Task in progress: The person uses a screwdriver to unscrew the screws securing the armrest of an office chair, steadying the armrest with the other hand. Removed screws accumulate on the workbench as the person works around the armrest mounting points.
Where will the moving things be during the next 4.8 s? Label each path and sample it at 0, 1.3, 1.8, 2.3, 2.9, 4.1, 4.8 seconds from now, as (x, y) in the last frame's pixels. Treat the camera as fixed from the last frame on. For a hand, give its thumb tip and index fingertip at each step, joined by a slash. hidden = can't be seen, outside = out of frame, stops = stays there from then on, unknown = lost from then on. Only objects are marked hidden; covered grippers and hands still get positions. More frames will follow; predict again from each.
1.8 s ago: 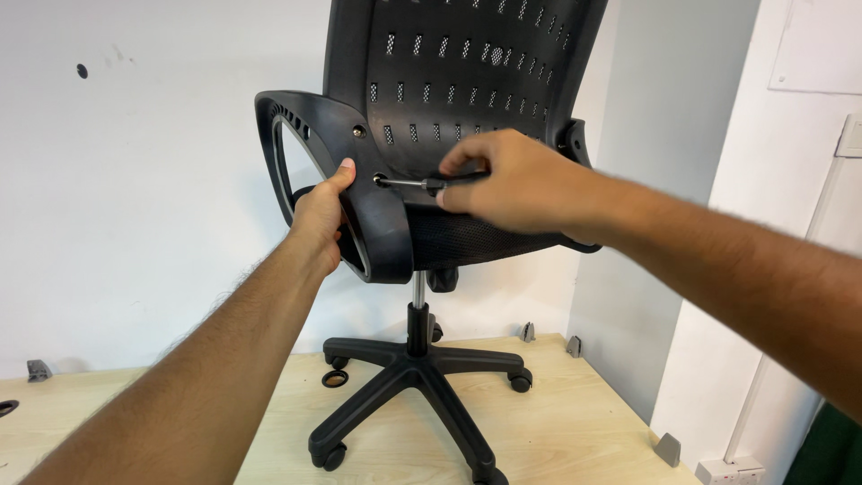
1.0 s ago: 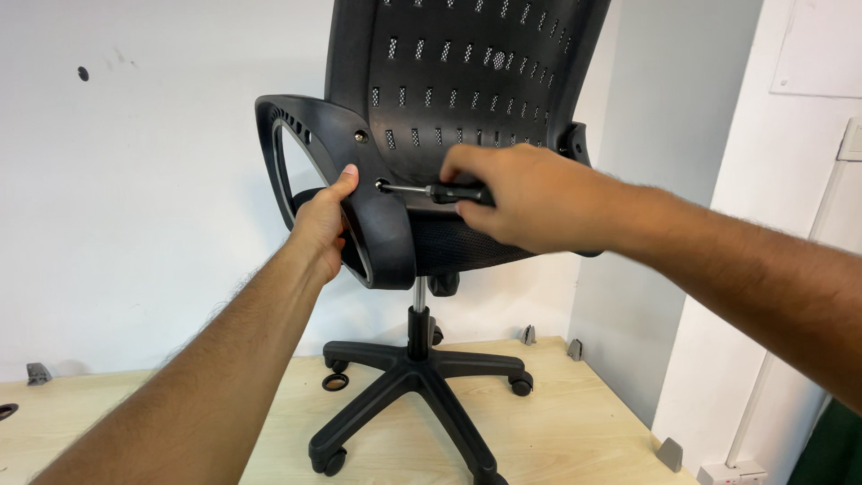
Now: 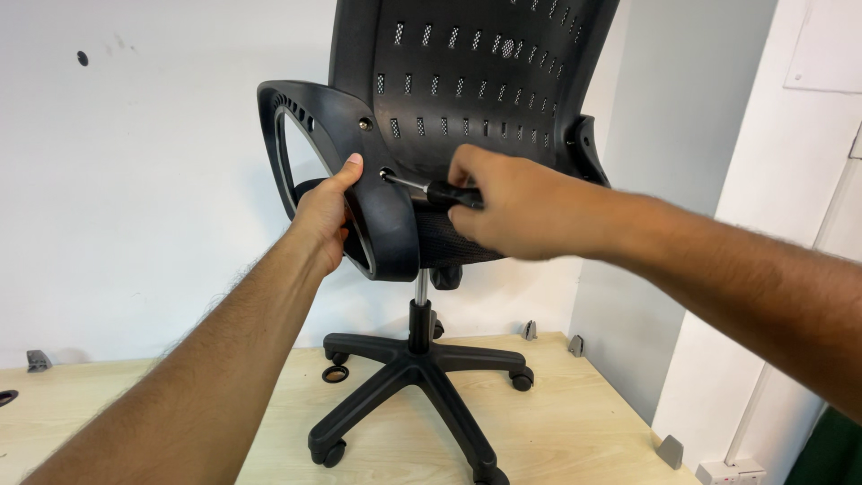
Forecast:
black-handled screwdriver: (444, 193) (447, 183) (455, 187) (461, 178) (461, 175) (469, 162) (453, 185)
right hand: (456, 221)/(457, 196) (445, 185)/(432, 160) (449, 171)/(453, 190) (471, 150)/(466, 176) (474, 161)/(465, 172) (487, 131)/(492, 164) (469, 211)/(454, 182)

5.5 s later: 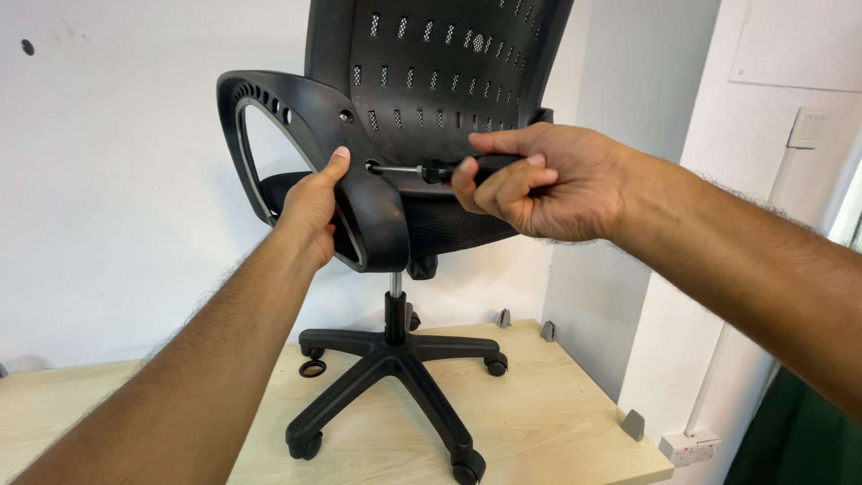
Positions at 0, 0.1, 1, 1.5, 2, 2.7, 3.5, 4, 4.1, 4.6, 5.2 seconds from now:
right hand: (480, 136)/(470, 171) (472, 151)/(475, 175) (472, 141)/(476, 172) (458, 168)/(457, 167) (467, 141)/(474, 168) (468, 209)/(462, 188) (477, 156)/(475, 184) (470, 161)/(472, 180) (464, 166)/(467, 184) (472, 208)/(448, 168) (480, 136)/(490, 163)

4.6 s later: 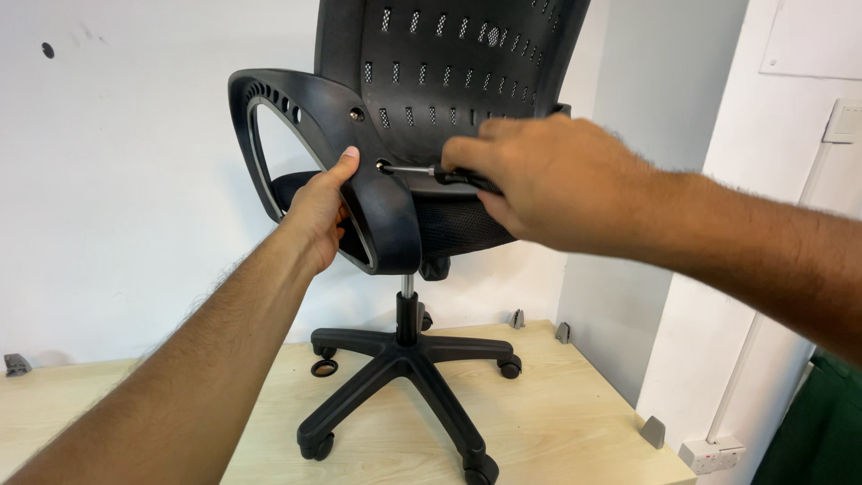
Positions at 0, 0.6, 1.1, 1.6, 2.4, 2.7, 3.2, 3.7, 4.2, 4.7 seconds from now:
black-handled screwdriver: (451, 174) (474, 159) (464, 167) (463, 160) (480, 156) (459, 154) (479, 152) (474, 160) (470, 171) (484, 162)
left hand: (351, 152)/(368, 181) (356, 151)/(364, 181) (357, 151)/(366, 177) (352, 163)/(296, 126) (370, 171)/(314, 126) stops
right hand: (486, 204)/(462, 163) (495, 129)/(504, 157) (479, 171)/(476, 167) (482, 175)/(495, 165) (506, 138)/(515, 162) (486, 172)/(491, 154) (488, 125)/(496, 143) (496, 159)/(494, 157) (484, 172)/(477, 162) (525, 130)/(511, 166)

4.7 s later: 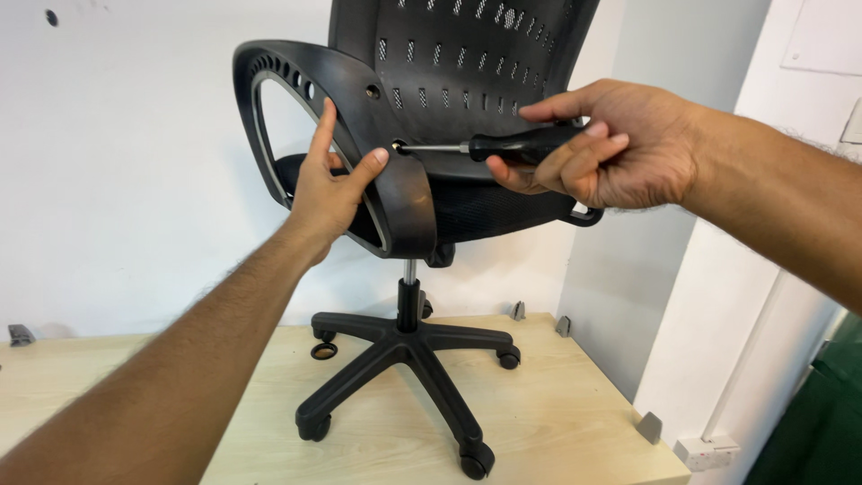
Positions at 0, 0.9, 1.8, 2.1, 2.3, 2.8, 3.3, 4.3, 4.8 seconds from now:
black-handled screwdriver: (493, 147) (496, 168) (492, 145) (490, 149) (487, 145) (496, 152) (486, 158) (493, 153) (486, 138)
left hand: (379, 155)/(322, 107) (382, 157)/(325, 108) (383, 157)/(326, 109) (383, 156)/(327, 108) (382, 156)/(327, 109) (383, 157)/(327, 109) (381, 159)/(327, 112) (381, 154)/(356, 156) (375, 153)/(347, 157)
right hand: (536, 115)/(520, 151) (519, 156)/(520, 191) (515, 146)/(522, 161) (522, 176)/(522, 152) (522, 175)/(508, 131) (518, 134)/(529, 162) (511, 183)/(511, 154) (524, 143)/(540, 156) (514, 163)/(498, 125)

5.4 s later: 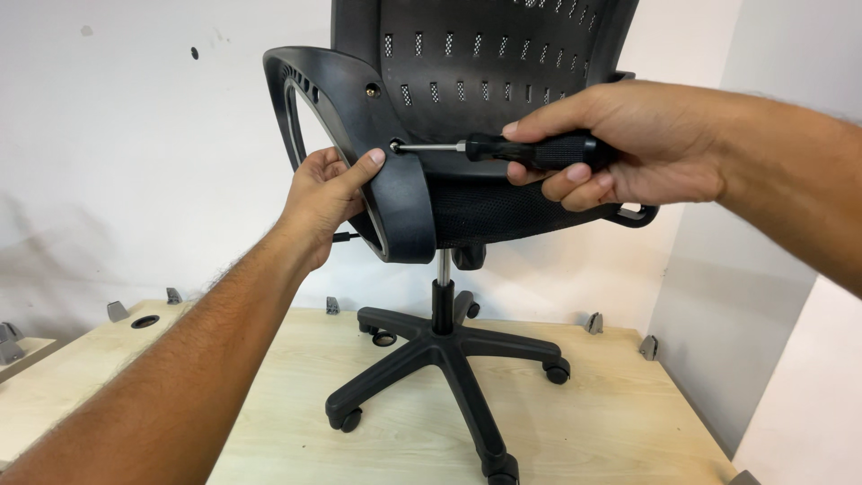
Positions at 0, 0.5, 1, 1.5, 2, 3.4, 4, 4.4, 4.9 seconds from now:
black-handled screwdriver: (497, 148) (496, 139) (477, 141) (483, 148) (472, 137) (482, 142) (504, 141) (499, 127) (498, 127)
black office chair: (461, 191) (456, 191) (448, 192) (442, 191) (435, 188) (435, 194) (440, 196) stops
metal armrest screw: (396, 145) (390, 144) (381, 143) (381, 145) (375, 143) (408, 154) (419, 156) stops
left hand: (378, 154)/(361, 161) (381, 152)/(372, 158) (383, 151)/(373, 157) (382, 154)/(390, 164) (395, 167)/(385, 168) (394, 181)/(368, 186) (406, 185)/(369, 175) (413, 182)/(373, 174) (411, 182)/(379, 174)
right hand: (515, 132)/(527, 156) (521, 115)/(515, 129) (495, 157)/(493, 123) (529, 109)/(514, 145) (509, 112)/(519, 127) (510, 160)/(481, 131) (519, 120)/(505, 142) (506, 103)/(518, 130) (530, 138)/(501, 115)

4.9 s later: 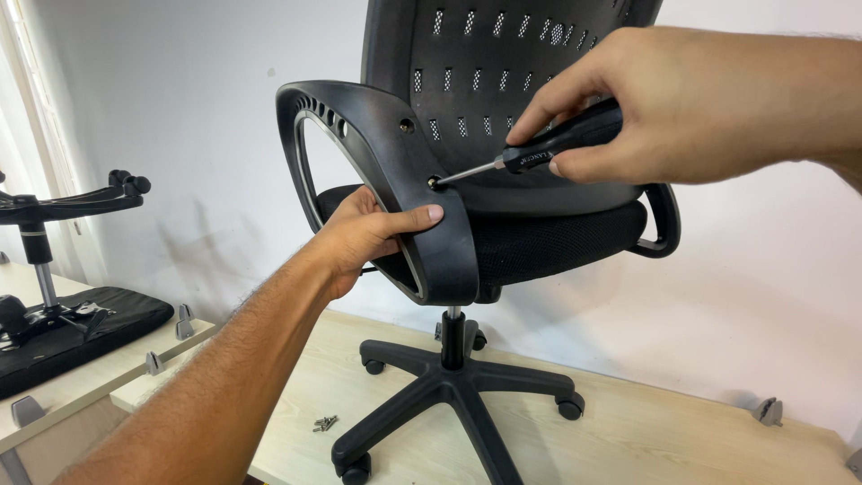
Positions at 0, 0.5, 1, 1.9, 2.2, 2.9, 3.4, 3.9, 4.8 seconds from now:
black-handled screwdriver: (528, 154) (526, 166) (521, 172) (530, 159) (544, 156) (553, 163) (598, 160) (574, 158) (583, 154)
black office chair: (481, 226) (472, 230) (466, 231) (460, 231) (454, 229) (442, 228) (440, 227) (453, 226) (458, 225)
metal armrest screw: (434, 182) (429, 185) (420, 188) (432, 189) (438, 187) (449, 188) (466, 188) stops
left hand: (438, 215)/(419, 205) (434, 216)/(406, 207) (434, 216)/(402, 202) (444, 215)/(411, 195) (444, 217)/(413, 192) (445, 215)/(422, 195) (435, 201)/(427, 202) (439, 204)/(436, 201) (443, 201)/(437, 202)
right hand: (566, 166)/(536, 139) (547, 158)/(555, 158) (526, 169)/(535, 162) (537, 136)/(542, 145) (551, 136)/(554, 145) (574, 171)/(590, 149) (613, 132)/(614, 159) (629, 179)/(580, 153) (619, 176)/(585, 144)

